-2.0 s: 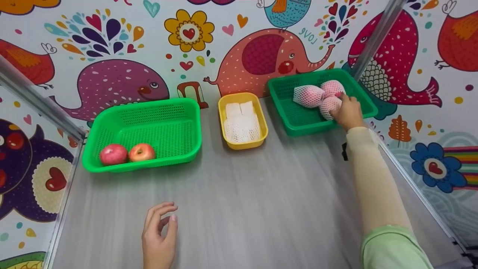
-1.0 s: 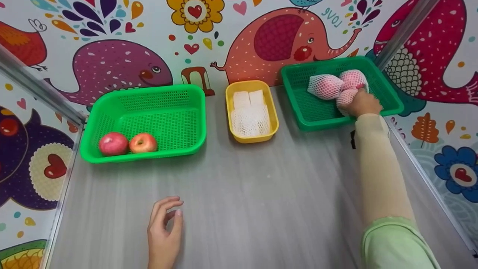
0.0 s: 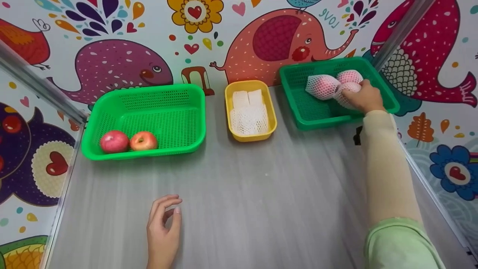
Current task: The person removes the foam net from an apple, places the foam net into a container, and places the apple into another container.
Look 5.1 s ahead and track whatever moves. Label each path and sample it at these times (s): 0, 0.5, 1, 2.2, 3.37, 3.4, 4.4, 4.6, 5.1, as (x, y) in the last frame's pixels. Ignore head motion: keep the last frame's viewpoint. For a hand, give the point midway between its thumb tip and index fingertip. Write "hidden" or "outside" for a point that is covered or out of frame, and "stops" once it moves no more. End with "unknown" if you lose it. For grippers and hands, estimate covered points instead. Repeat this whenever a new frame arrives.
red-yellow apple: (349, 95) (358, 91) (352, 111) (255, 182) (249, 192) (249, 192) (247, 197) stops
white foam net: (347, 95) (357, 91) (349, 110) (252, 182) (246, 196) stops
left hand: (181, 208) (183, 209) (187, 209) (228, 215) (231, 206) (232, 206) (236, 200) stops
right hand: (352, 90) (362, 84) (355, 102) (254, 182) (248, 195) (248, 195) (247, 199) (249, 195) (256, 191)

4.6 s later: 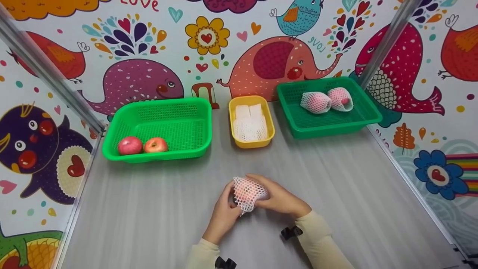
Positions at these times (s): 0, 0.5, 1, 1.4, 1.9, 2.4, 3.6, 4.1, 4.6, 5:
red-yellow apple: (247, 194) (245, 193) (241, 192) (234, 191) stops
white foam net: (248, 194) (250, 193) (252, 191) (260, 185) (262, 179) (268, 130) (254, 124) stops
right hand: (250, 193) (256, 189) (261, 185) (271, 177) (274, 172) (273, 145) (245, 139) (241, 138) stops

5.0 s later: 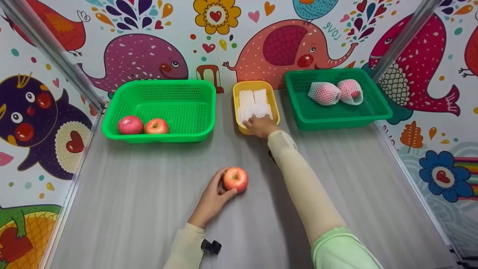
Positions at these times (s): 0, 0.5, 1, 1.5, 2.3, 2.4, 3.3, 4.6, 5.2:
red-yellow apple: (235, 179) (235, 179) (237, 180) (237, 180) (208, 156) (199, 146) (179, 119) (182, 125) (182, 125)
left hand: (233, 182) (234, 182) (239, 184) (239, 188) (210, 164) (200, 154) (180, 125) (182, 129) (187, 122)

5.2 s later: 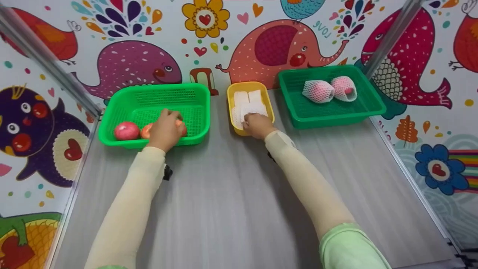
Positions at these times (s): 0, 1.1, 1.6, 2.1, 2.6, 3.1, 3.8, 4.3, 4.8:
deep red apple: (320, 91) (320, 91) (320, 91) (320, 91) (319, 90) (320, 92) (318, 93) (314, 99) (309, 103)
white foam net: (318, 91) (318, 91) (318, 91) (318, 91) (317, 90) (318, 92) (316, 93) (313, 99) (308, 103)
left hand: (182, 125) (205, 187) (204, 188) (199, 190) (193, 188) (198, 189) stops
right hand: (244, 127) (283, 150) (309, 119) (323, 102) (320, 103) (325, 101) (321, 103) (320, 95) (313, 103)

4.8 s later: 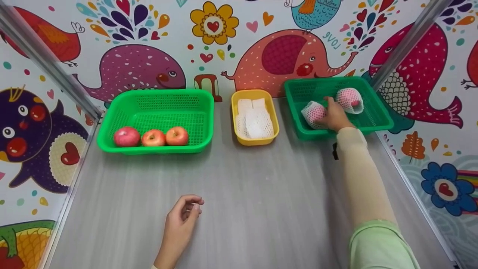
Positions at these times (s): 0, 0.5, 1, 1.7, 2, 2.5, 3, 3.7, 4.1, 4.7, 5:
deep red apple: (315, 114) (312, 116) (313, 115) (324, 103) (332, 112) (303, 143) (259, 182) (253, 193) (255, 191) (254, 192) (250, 193)
white foam net: (314, 114) (310, 115) (312, 114) (322, 103) (330, 112) (301, 143) (256, 182) (251, 193) (254, 191) stops
left hand: (200, 204) (200, 205) (200, 206) (199, 208) (199, 210) (199, 212) (206, 210) (230, 198) (234, 195) (241, 194) (243, 196)
right hand: (319, 114) (314, 118) (313, 117) (322, 103) (330, 108) (302, 141) (255, 182) (251, 191) (256, 190) stops

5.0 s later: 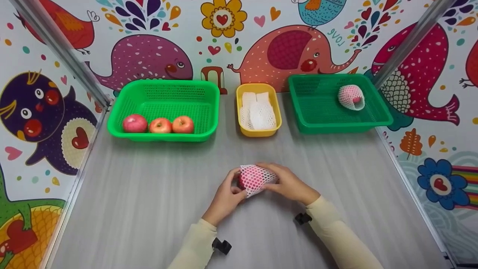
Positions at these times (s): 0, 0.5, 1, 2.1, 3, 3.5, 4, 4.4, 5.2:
deep red apple: (252, 179) (245, 179) (237, 177) (237, 180) (237, 180) (237, 180) (237, 180) (234, 174) (172, 124)
white foam net: (257, 179) (259, 179) (269, 167) (264, 100) (257, 105) stops
left hand: (245, 183) (242, 182) (238, 181) (238, 184) (238, 184) (238, 184) (238, 183) (234, 178) (171, 126)
right hand: (258, 179) (262, 174) (280, 166) (263, 113) (243, 118) stops

